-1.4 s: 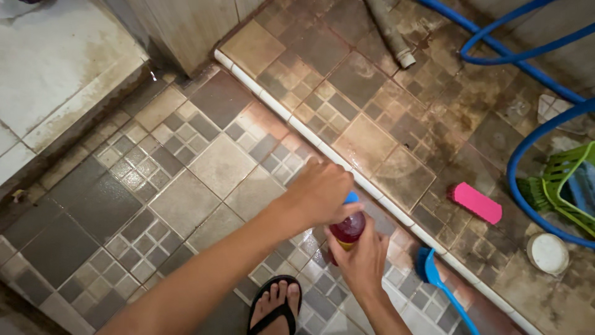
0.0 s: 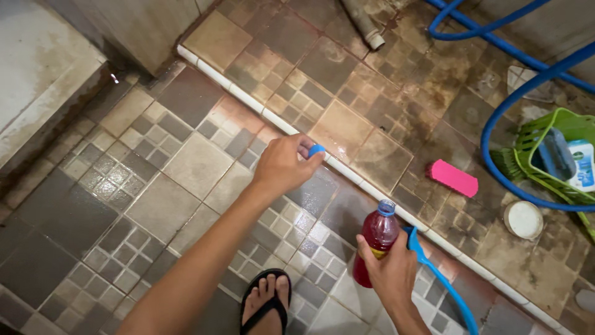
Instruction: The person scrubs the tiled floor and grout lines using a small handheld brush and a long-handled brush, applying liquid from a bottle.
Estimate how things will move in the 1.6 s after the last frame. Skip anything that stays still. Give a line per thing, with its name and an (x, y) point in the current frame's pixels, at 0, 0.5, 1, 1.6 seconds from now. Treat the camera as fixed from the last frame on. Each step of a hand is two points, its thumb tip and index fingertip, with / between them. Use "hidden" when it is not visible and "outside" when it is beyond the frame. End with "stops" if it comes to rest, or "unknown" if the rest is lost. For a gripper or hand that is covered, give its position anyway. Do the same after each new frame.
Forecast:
plastic bottle of red liquid: (377, 241) (372, 232) (363, 221) (355, 215)
blue bottle cap: (316, 151) (317, 151) (315, 150) (300, 146)
left hand: (322, 156)/(311, 150) (322, 157)/(312, 149) (319, 154)/(310, 147) (304, 151)/(293, 146)
right hand: (359, 239)/(388, 228) (354, 232)/(383, 220) (347, 219)/(378, 202) (339, 216)/(368, 206)

